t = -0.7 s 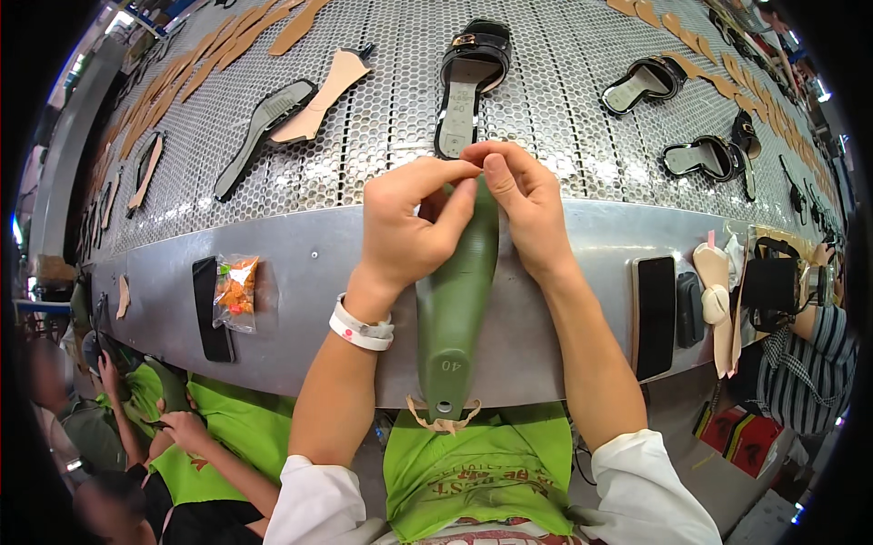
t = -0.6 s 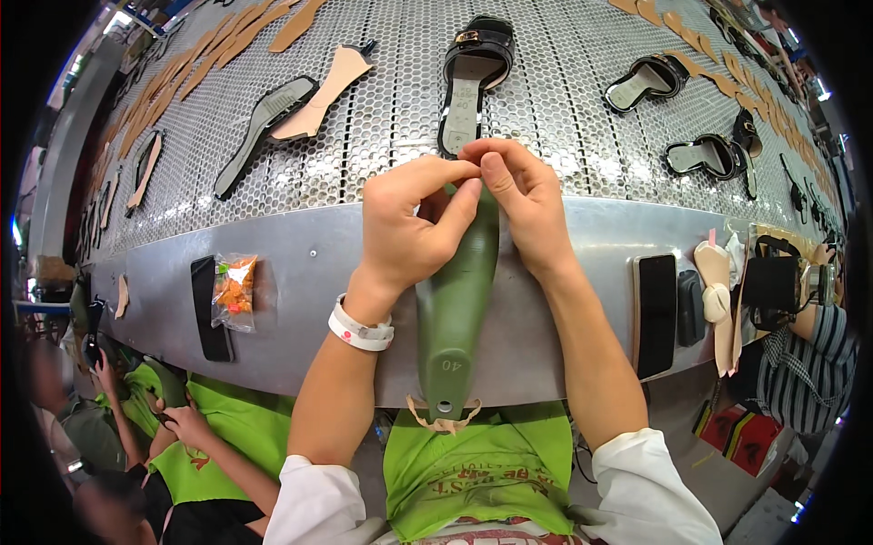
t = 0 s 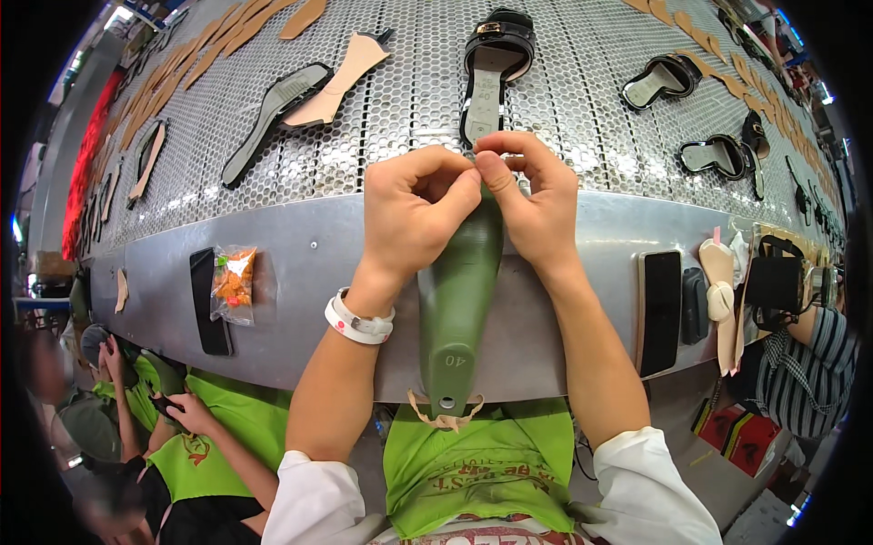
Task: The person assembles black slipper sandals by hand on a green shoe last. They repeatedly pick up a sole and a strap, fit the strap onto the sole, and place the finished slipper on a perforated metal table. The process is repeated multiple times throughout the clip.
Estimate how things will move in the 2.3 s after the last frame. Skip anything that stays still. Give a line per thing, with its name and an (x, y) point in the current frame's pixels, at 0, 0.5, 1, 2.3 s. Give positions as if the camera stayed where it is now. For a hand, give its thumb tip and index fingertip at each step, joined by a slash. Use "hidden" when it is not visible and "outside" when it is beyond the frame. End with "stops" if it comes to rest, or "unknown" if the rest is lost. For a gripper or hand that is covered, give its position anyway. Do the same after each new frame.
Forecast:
left hand: (472, 174)/(475, 177) (456, 179)/(456, 186) (377, 155)/(391, 181) (359, 103)/(346, 83)
right hand: (479, 159)/(482, 143) (473, 150)/(465, 143) (502, 129)/(450, 132) (489, 114)/(463, 155)

